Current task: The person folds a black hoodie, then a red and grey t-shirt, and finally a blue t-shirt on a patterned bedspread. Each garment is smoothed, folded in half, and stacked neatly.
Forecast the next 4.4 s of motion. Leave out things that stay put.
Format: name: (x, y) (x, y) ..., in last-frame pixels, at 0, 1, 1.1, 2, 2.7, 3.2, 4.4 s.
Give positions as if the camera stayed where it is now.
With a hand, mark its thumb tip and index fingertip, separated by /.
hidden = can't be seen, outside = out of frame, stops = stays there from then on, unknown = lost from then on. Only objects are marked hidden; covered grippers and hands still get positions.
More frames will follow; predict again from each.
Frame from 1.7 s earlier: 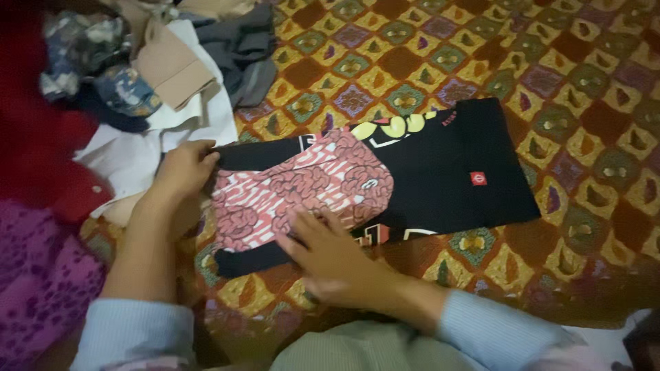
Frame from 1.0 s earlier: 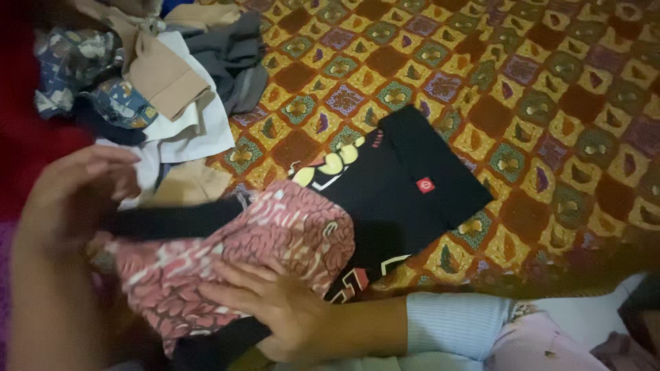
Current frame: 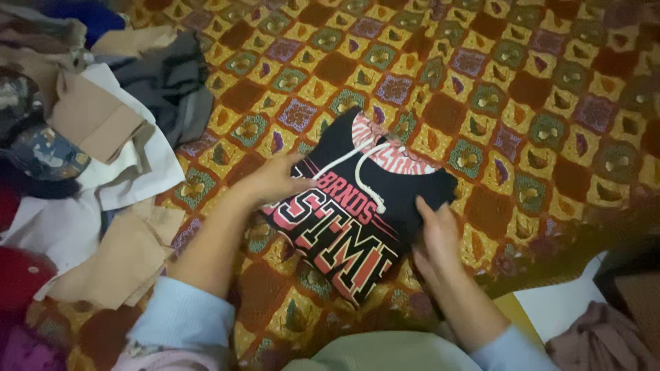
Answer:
black hoodie with pink print: (356, 204) (357, 202) (355, 202) (443, 174) (580, 164) (561, 32) (448, 68)
left hand: (316, 184)/(314, 166) (320, 173)/(313, 172) (320, 178)/(321, 174) (403, 188)/(384, 163) (565, 201)/(526, 165) (513, 71)/(486, 34) (193, 228)/(170, 202)
right hand: (421, 195)/(425, 182) (401, 230)/(411, 207) (396, 224)/(407, 194) (491, 169)/(498, 141) (627, 155)/(641, 137) (627, 6)/outside (212, 188)/(208, 151)

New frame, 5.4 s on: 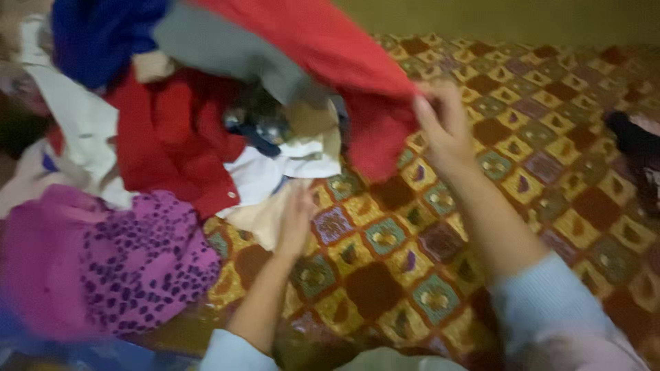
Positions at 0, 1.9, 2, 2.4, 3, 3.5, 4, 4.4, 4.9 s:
red and grey polo t-shirt: (299, 57) (417, 204) (427, 212) (449, 166) (461, 235) (451, 246) (445, 249) (450, 247) (453, 252)
left hand: (310, 198)/(306, 186) (331, 124)/(324, 96) (343, 132)/(336, 108) (333, 260)/(331, 221) (264, 354)/(291, 328) (347, 192)/(341, 175) (350, 153)/(336, 151) (341, 163)/(337, 164) (325, 188)/(320, 191)

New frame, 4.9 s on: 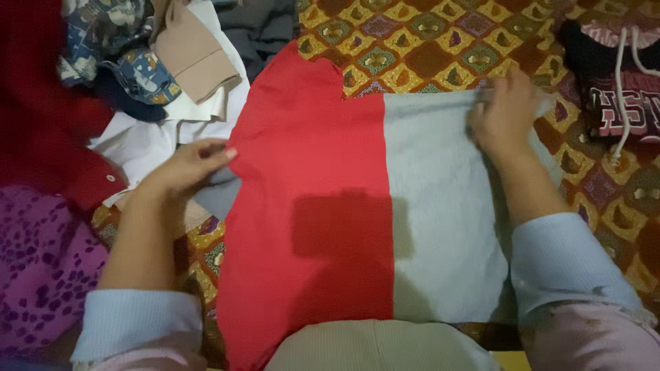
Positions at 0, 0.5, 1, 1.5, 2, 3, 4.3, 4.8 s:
red and grey polo t-shirt: (386, 206) (390, 207) (383, 230) outside (378, 147) (383, 201) (378, 210) (371, 192)
left hand: (234, 153)/(232, 157) (238, 137)/(222, 136) (240, 131)/(237, 132) outside (243, 238)/(238, 225) (213, 347)/(227, 345) (239, 113)/(223, 106) (243, 242)/(233, 225)
right hand: (481, 107)/(487, 88) (464, 110)/(461, 92) (460, 208)/(455, 186) (567, 39)/(568, 22) (511, 227)/(517, 213) (603, 303)/(595, 298) (500, 86)/(516, 65) (282, 202)/(272, 190)

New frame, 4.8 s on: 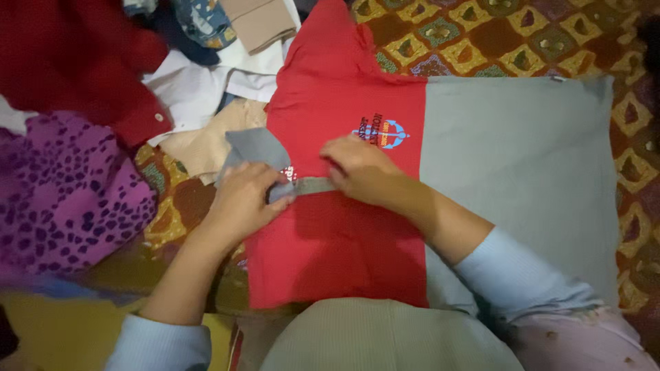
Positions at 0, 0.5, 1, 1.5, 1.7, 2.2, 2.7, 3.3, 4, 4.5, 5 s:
red and grey polo t-shirt: (421, 180) (420, 186) (423, 193) (423, 193) (420, 190) (424, 195) stops
left hand: (286, 203)/(279, 185) (292, 188)/(282, 178) (286, 178)/(284, 174) (302, 174)/(298, 176) (301, 172)/(297, 175) (304, 175)/(301, 177) (300, 180)/(307, 164) (309, 183)/(303, 182) (302, 181)/(298, 173) (301, 185)/(306, 180) (298, 184)/(303, 179)
right hand: (331, 172)/(323, 157) (305, 156)/(312, 153) (313, 177)/(311, 171) (313, 167)/(320, 165) (314, 166)/(318, 165) (313, 182)/(317, 172) (316, 181)/(319, 173) (315, 178)/(323, 176) (312, 182)/(317, 174) (315, 181)/(323, 175) (328, 192)/(316, 182)

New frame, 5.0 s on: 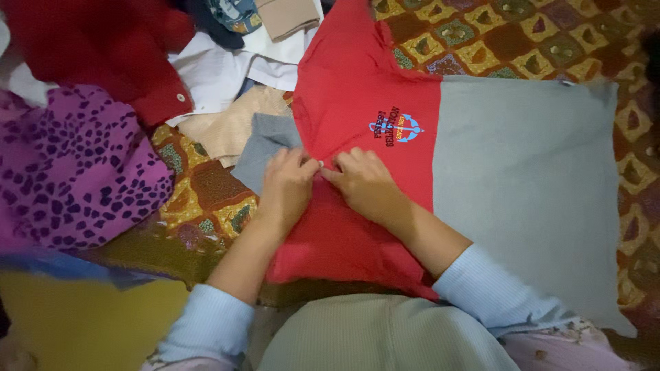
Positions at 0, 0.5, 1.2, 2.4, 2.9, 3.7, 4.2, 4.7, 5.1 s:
left hand: (309, 171)/(314, 167) (333, 176)/(336, 171) (316, 181)/(313, 175) (252, 121)/(258, 112) (271, 107)/(275, 108) (255, 133)/(252, 131) (238, 162)/(247, 167) (237, 166)/(241, 157) (264, 183)/(243, 187)
right hand: (338, 181)/(326, 171) (361, 174)/(361, 167) (368, 188)/(365, 180) (293, 160)/(289, 138) (328, 132)/(335, 124) (298, 148)/(301, 130) (289, 187)/(289, 178) (315, 195)/(321, 194) (310, 155)/(310, 149)

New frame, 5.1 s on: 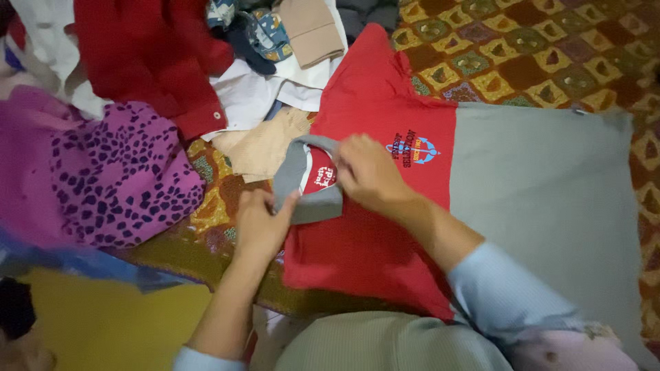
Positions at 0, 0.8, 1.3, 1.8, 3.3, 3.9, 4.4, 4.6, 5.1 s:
red and grey polo t-shirt: (450, 204) (447, 192) (445, 200) (448, 213) (458, 152) (450, 194) (454, 211) stops
left hand: (293, 195)/(272, 198) (292, 206)/(290, 205) (308, 228)/(269, 196) (291, 148)/(274, 132) (306, 184)/(313, 178) (274, 251)/(288, 234) (271, 282)/(288, 268) (269, 285)/(287, 269) (298, 283)/(286, 276)
right hand: (336, 168)/(337, 162) (277, 132)/(299, 134) (284, 176)/(289, 132) (456, 142)/(465, 109) (606, 250)/(613, 240) (632, 364)/(632, 353) outside outside (635, 369)/(632, 356)

